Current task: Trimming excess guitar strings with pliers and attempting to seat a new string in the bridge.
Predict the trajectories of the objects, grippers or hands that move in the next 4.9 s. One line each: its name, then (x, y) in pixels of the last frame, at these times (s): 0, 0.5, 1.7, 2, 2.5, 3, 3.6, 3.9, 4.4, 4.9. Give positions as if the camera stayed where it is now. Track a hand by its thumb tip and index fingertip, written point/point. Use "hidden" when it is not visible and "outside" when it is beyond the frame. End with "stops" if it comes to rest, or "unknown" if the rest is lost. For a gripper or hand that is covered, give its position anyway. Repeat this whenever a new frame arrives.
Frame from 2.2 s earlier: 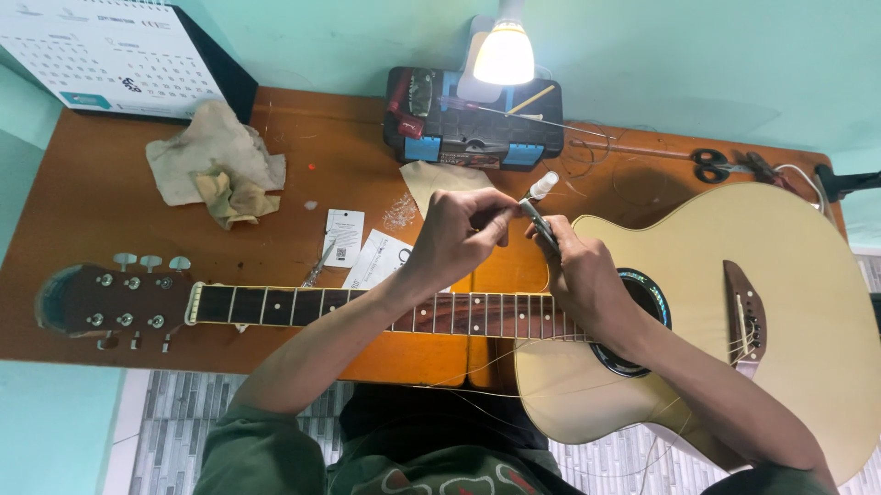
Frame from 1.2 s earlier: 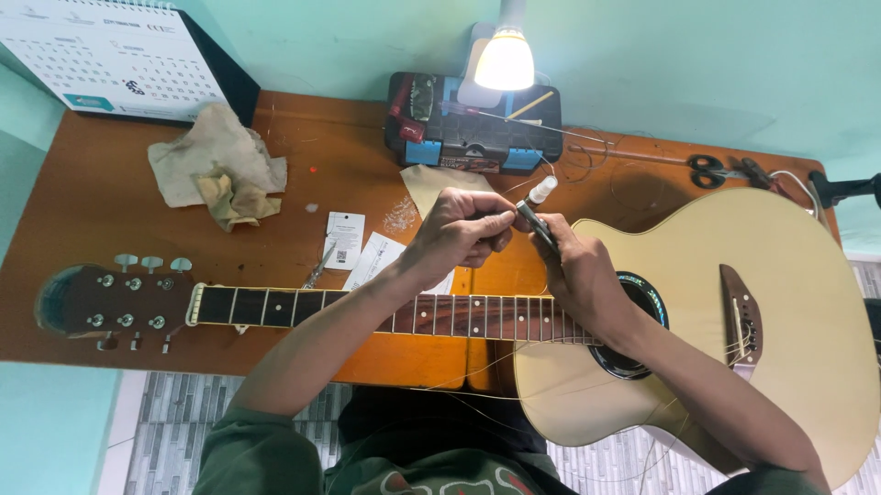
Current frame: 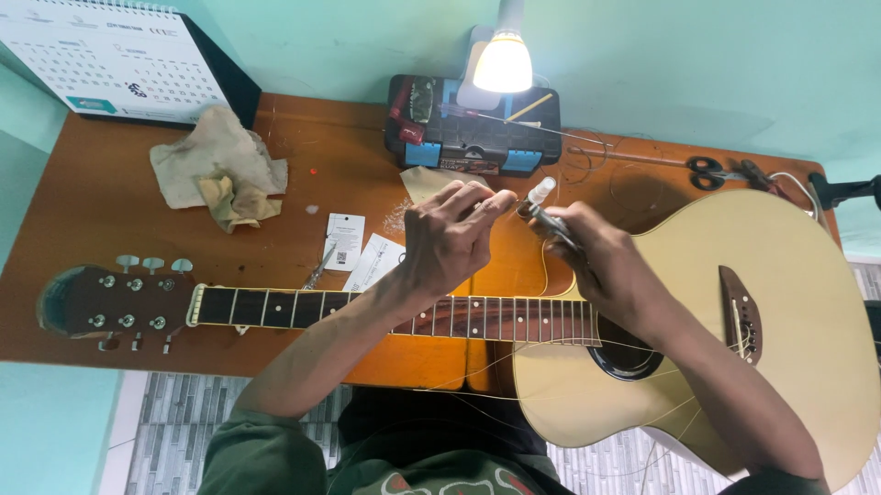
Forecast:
silver slip-joint pliers: (553, 227) (562, 214) (587, 214) (586, 227) (560, 252) (562, 245) (558, 249) (555, 248) (560, 239) (553, 242)
left hand: (492, 208)/(513, 199) (507, 213)/(518, 205) (523, 229)/(530, 234) (526, 227)/(530, 226) (521, 228)/(526, 238) (517, 230)/(523, 244) (515, 234)/(521, 246) (516, 235)/(522, 246) (528, 227)/(536, 233) (523, 227)/(530, 240)
right hand: (545, 248)/(538, 224) (577, 210)/(574, 198) (597, 222)/(569, 208) (623, 242)/(565, 206) (602, 263)/(556, 271) (607, 264)/(571, 271) (602, 266)/(570, 271) (568, 266)/(544, 262) (551, 244)/(585, 266) (549, 243)/(581, 270)

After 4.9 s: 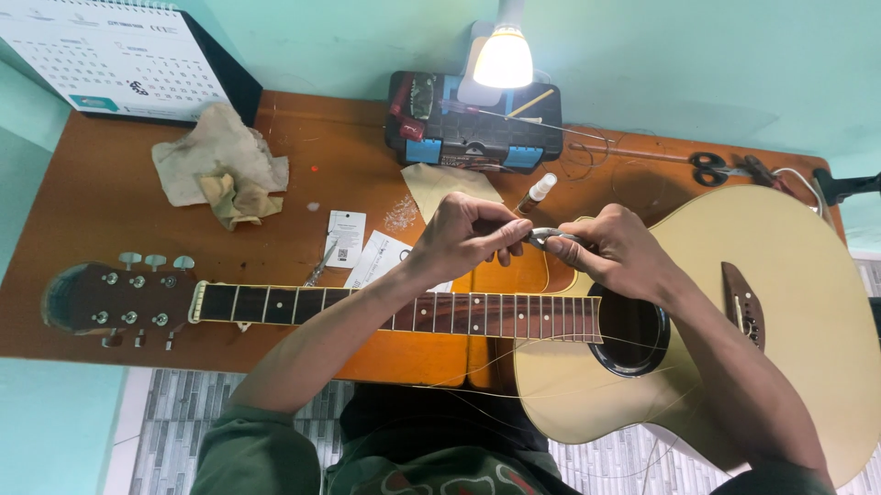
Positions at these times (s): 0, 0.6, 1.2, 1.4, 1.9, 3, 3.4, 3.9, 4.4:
left hand: (524, 224)/(531, 237) (522, 219)/(528, 231) (518, 218)/(526, 220) (518, 216)/(523, 220) (518, 223)/(521, 226) (515, 219)/(517, 223) stops
right hand: (550, 240)/(582, 267) (544, 237)/(574, 261) (553, 231)/(573, 263) (548, 235)/(570, 270) (547, 232)/(572, 267) (552, 230)/(568, 254) (549, 232)/(569, 258) stops

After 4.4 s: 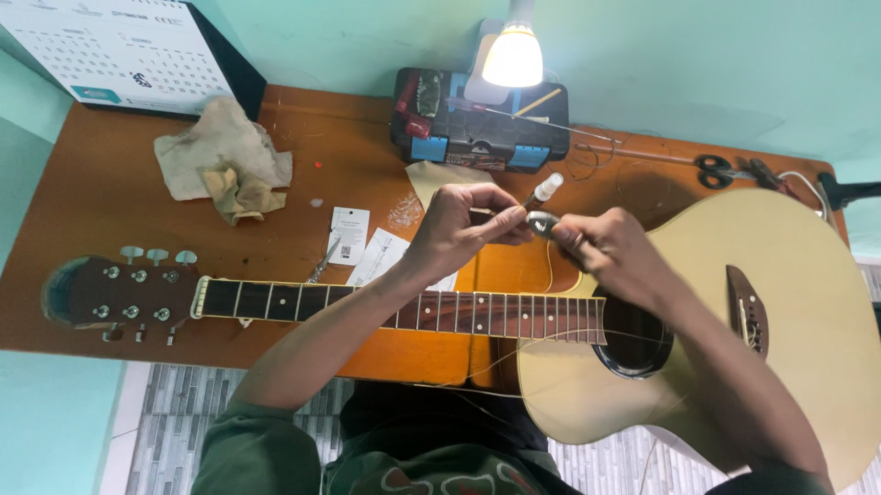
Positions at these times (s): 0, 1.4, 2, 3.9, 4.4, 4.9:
silver slip-joint pliers: (548, 227) (679, 141) (484, 240) (486, 220) stops
thin metal guitar string: (551, 268) (537, 244) hidden (393, 353) (491, 344) (493, 303)
left hand: (524, 210)/(528, 217) (458, 164)/(465, 189) (275, 194)/(290, 212) outside (182, 245)/(180, 227) (470, 303)/(491, 298)
right hand: (553, 227)/(574, 262) (676, 151)/(651, 133) (502, 248)/(496, 249) (773, 300)/(744, 287) (563, 355)/(550, 349) (548, 304)/(516, 261)

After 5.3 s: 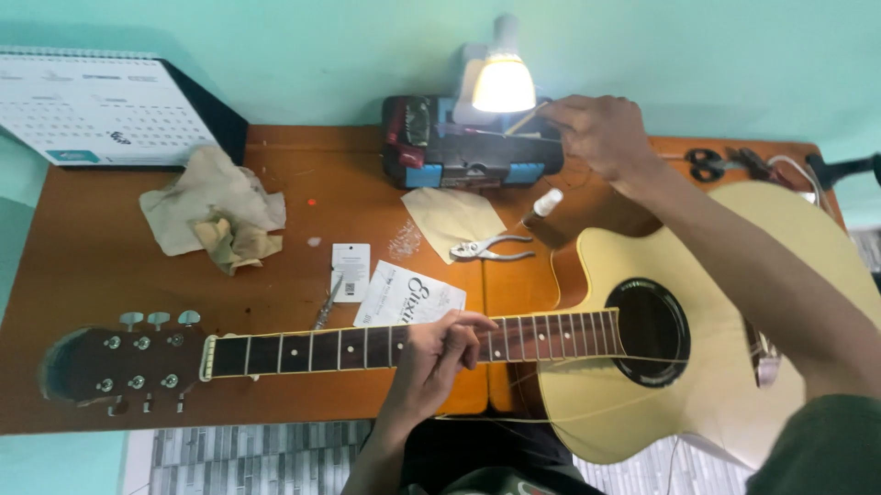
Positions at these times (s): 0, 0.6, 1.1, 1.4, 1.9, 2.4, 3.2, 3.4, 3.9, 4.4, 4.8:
thin metal guitar string: (507, 340) (504, 329) (575, 325) (711, 272) (732, 282) (718, 294) stops
white bridge pin: (537, 127) (530, 119) (840, 240) (873, 318) (838, 318) (828, 327) (814, 324) (813, 322) (806, 319) (797, 318) (781, 315)
left hand: (465, 335)/(494, 334) (455, 337)/(487, 329) (605, 348)/(614, 337) (793, 316)/(798, 303) (813, 313)/(803, 309) (780, 315)/(768, 319) (752, 308)/(749, 305) (755, 311)/(749, 308) (749, 315)/(744, 316) (750, 318)/(730, 320) (753, 317)/(734, 321)
right hand: (570, 121)/(541, 120) (552, 108)/(531, 116) (835, 227)/(818, 218) (853, 311)/(839, 293) (800, 310)/(799, 302) (795, 322)/(790, 313) (787, 318)/(801, 309) (787, 318)/(799, 312) (784, 313)/(800, 314) (794, 314)/(793, 316) (781, 310)/(778, 318)

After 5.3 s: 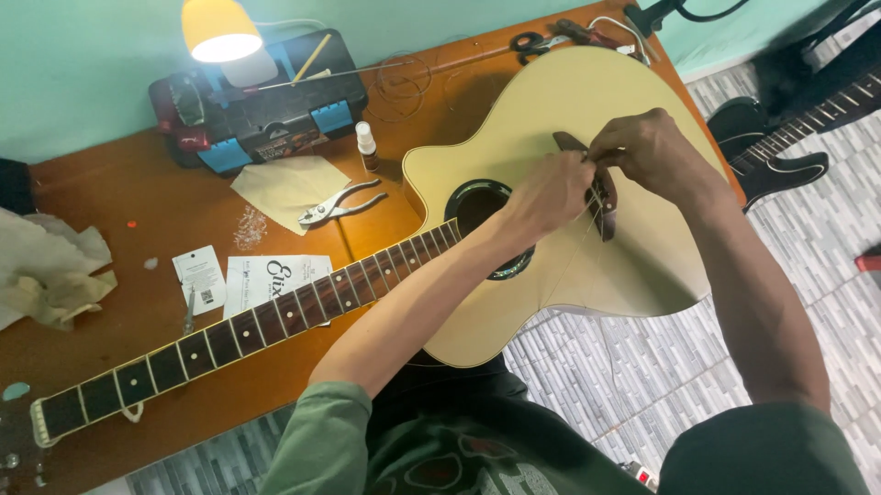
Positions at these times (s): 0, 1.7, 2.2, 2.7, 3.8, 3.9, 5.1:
thin metal guitar string: (591, 164) (346, 364) (374, 353) (389, 336) (414, 244) (414, 245) (342, 272)
left hand: (583, 177)/(582, 186) outside/(134, 476) outside/(146, 493) outside (368, 253)/(354, 260) (365, 251)/(350, 259) (224, 279)/(229, 291)
right hand: (593, 161)/(589, 159) (607, 175)/(597, 147) unknown

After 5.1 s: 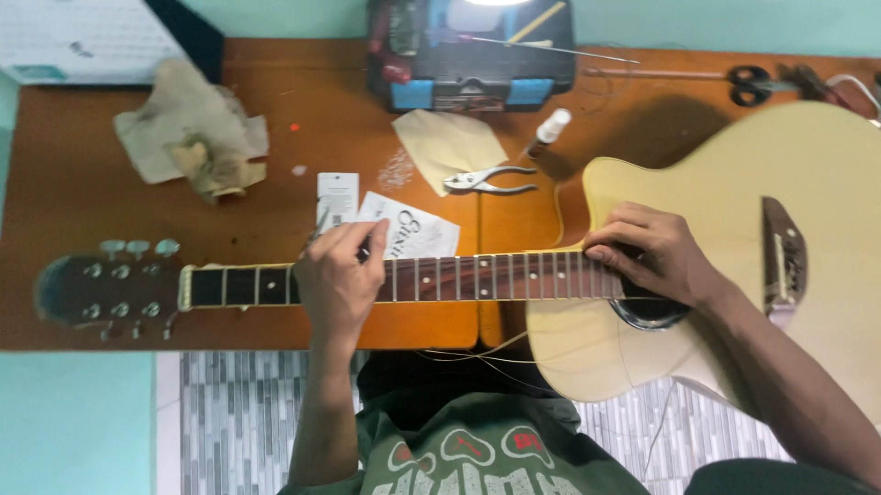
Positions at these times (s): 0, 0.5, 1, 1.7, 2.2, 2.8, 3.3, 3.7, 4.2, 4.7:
thin metal guitar string: (482, 254) (490, 272) hidden hidden hidden hidden hidden hidden hidden hidden
white bridge pin: (538, 44) (538, 44) (538, 44) (538, 44) (537, 41) (535, 38) (533, 39) (592, 15) (880, 165) outside
small orange plastic piece: (293, 127) (293, 127) (293, 127) (293, 127) (293, 127) (287, 120) (277, 80) (305, 68) (698, 166) hidden
left hand: (385, 223)/(381, 235) (380, 234)/(373, 250) (249, 104)/(261, 94) (264, 127)/(266, 136) (272, 101)/(268, 129) (286, 118)/(273, 125) (271, 76)/(274, 94) (295, 78)/(318, 63) (721, 189)/(821, 69) (869, 238)/outside
right hand: (585, 248)/(579, 249) (649, 300)/(645, 281) (651, 323)/(644, 289) (659, 171)/(647, 158) (534, 43)/(542, 28) (538, 31)/(540, 24) (537, 39)/(540, 28) (598, 23)/(599, 15) (875, 220)/(858, 201) (853, 231)/(867, 218)

